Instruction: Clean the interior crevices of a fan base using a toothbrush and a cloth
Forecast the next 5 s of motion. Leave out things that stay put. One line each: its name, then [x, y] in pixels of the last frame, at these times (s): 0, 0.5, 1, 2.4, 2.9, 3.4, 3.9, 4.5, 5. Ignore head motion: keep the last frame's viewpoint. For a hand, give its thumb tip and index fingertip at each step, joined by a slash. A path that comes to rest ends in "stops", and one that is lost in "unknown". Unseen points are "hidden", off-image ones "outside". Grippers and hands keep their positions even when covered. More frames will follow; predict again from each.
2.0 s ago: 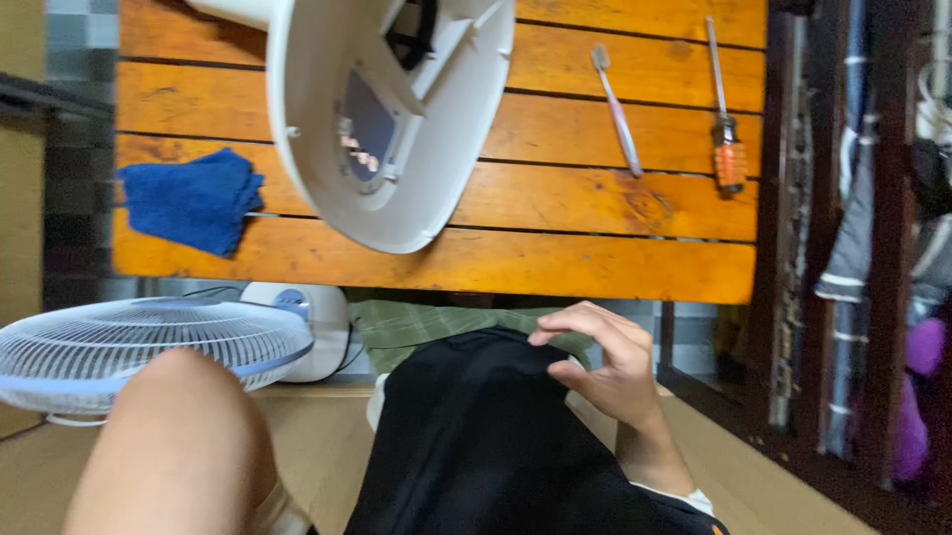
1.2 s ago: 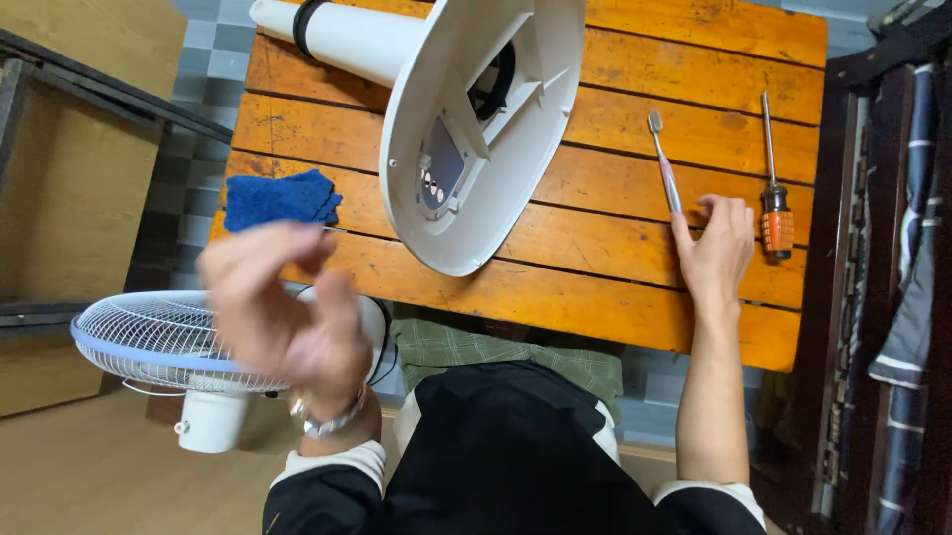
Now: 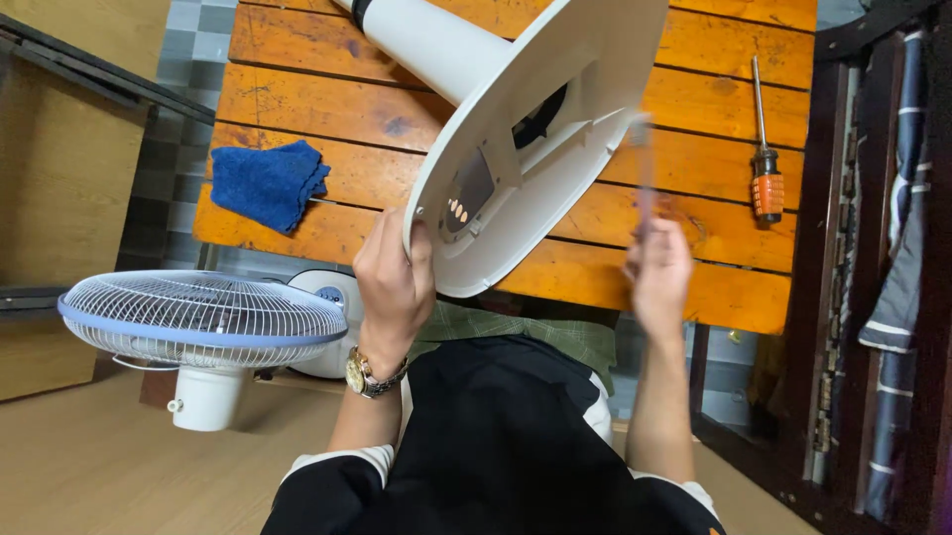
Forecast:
white fan base with column: [513, 131] [509, 142] [506, 146] [515, 138] [550, 97] [545, 108] stops
pink and white toothbrush: [644, 186] [558, 180] [599, 157] [668, 216] [551, 336] [412, 333] [427, 321] stops
blue cloth: [269, 183] [269, 183] [269, 183] [269, 183] [269, 183] [269, 183] [271, 171] [304, 100] [311, 95]
left hand: [423, 219]/[433, 218] [429, 259]/[432, 230] [429, 264]/[430, 227] [442, 259]/[429, 222] [513, 218]/[485, 179] [255, 109]/[239, 106] [247, 126]/[221, 137] [290, 128]/[268, 116] [340, 122]/[333, 110]
right hand: [655, 230]/[640, 227] [599, 220]/[589, 201] [640, 201]/[630, 185] [702, 252]/[715, 231] [622, 347]/[614, 335] [484, 339]/[478, 333] stops

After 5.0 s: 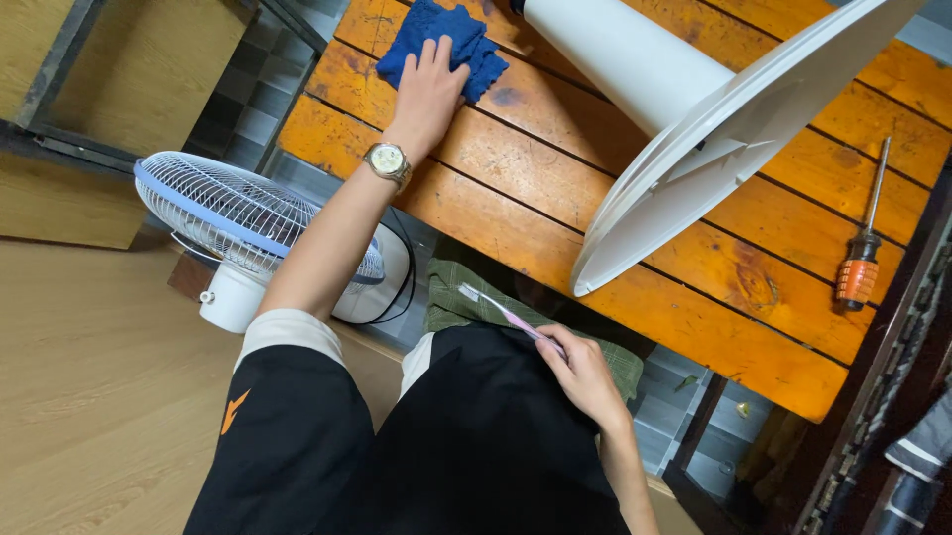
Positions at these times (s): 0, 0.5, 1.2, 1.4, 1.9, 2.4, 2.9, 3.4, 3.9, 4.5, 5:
pink and white toothbrush: [512, 318] [509, 317] [510, 315] [506, 315] [507, 316] [502, 315] [499, 315] [506, 313] [508, 320] [472, 221] [484, 218]
blue cloth: [443, 51] [462, 121] [450, 92] [445, 99] [497, 75] [471, 124] [421, 133] [430, 136] [488, 136] [449, 146] [444, 140]
left hand: [456, 85]/[454, 71] [465, 123]/[444, 102] [415, 75]/[410, 55] [420, 64]/[407, 38] [409, 17]/[410, 7] [461, 169]/[462, 136] [369, 152]/[382, 134] [429, 130]/[425, 123] [507, 149]/[507, 128] [377, 181]/[377, 169] [422, 105]/[433, 75]
right hand: [542, 346]/[535, 336] [538, 344]/[532, 336] [538, 341]/[533, 333] [536, 341]/[531, 333] [540, 340]/[529, 332] [533, 337]/[529, 331] [531, 340]/[526, 333] [536, 340]/[527, 332] [537, 344]/[528, 340] [493, 269]/[482, 233] [505, 261]/[498, 222]

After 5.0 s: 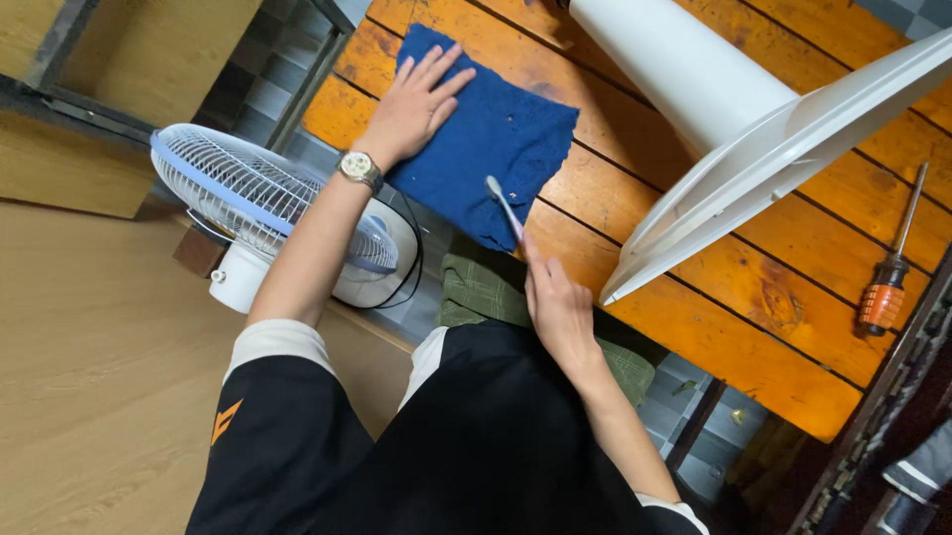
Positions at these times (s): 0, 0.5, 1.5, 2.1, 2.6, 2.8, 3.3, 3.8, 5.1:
pink and white toothbrush: [515, 223] [542, 161] [531, 156] [489, 187] [515, 191] [511, 190] [496, 165] [563, 351] [871, 198]
left hand: [457, 100]/[472, 69] [440, 83]/[451, 49] [439, 82]/[448, 46] [438, 82]/[447, 46] [440, 82]/[448, 46] [438, 80]/[446, 45] [443, 78]/[451, 42] [446, 63]/[448, 39] [676, 266]/[693, 200]
right hand: [531, 268]/[530, 228] [540, 199]/[533, 166] [529, 196]/[529, 167] [504, 235]/[494, 204] [547, 233]/[528, 207] [541, 225]/[519, 202] [512, 210]/[517, 177] [623, 389]/[600, 354] [867, 269]/[863, 226]

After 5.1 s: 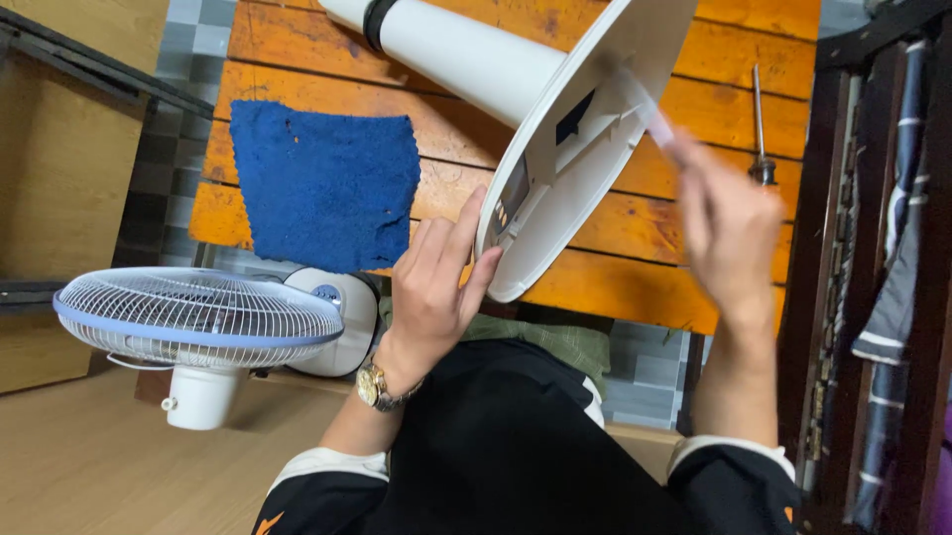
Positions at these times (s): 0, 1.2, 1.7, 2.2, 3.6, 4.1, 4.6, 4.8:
pink and white toothbrush: [657, 125] [601, 166] [597, 169] [622, 153] [703, 88] [645, 282] [390, 271] [408, 277]
left hand: [504, 246]/[487, 187] [498, 246]/[480, 191] [498, 245]/[481, 190] [496, 246]/[479, 191] [496, 246]/[479, 191] [416, 231]/[406, 187] [309, 233]/[282, 197] [332, 235]/[294, 202]
right hand: [680, 185]/[663, 150] [644, 224]/[635, 191] [623, 219]/[616, 190] [653, 212]/[643, 180] [750, 126]/[730, 95] [688, 334]/[678, 294] [426, 305]/[407, 273] [447, 314]/[424, 278]

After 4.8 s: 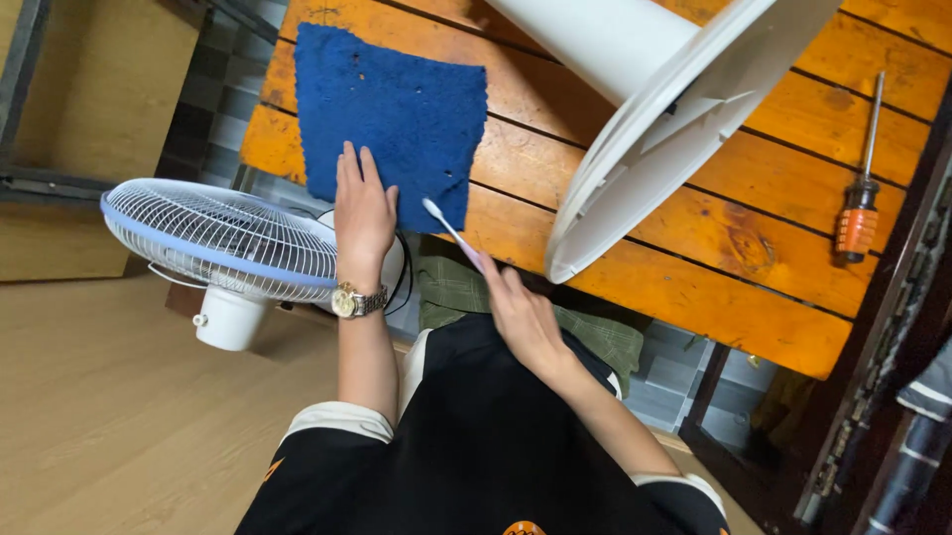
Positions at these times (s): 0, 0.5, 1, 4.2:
pink and white toothbrush: [466, 248] [477, 245] [480, 244] [507, 263]
right hand: [498, 293]/[482, 252] [508, 290]/[494, 253] [508, 289]/[488, 253] [528, 305]/[516, 272]

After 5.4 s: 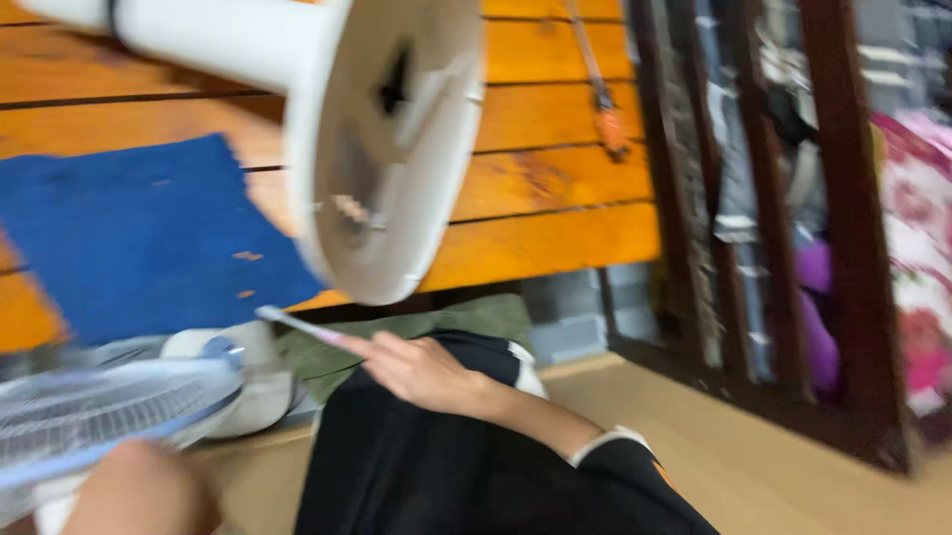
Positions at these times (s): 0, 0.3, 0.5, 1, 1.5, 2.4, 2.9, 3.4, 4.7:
white fan base with column: [364, 97] [364, 97] [364, 97] [364, 97] [278, 145] [345, 82] [348, 90] stops
pink and white toothbrush: [330, 336] [365, 362] [434, 371] [478, 209] [492, 211] [498, 209] [481, 214] [490, 207] [494, 190]
right hand: [370, 361]/[336, 336] [414, 395]/[383, 366] [499, 376]/[466, 354] [506, 262]/[498, 240] [514, 254]/[509, 225] [522, 249]/[518, 222] [506, 254]/[493, 227] [518, 250]/[505, 222] [518, 230]/[505, 201]

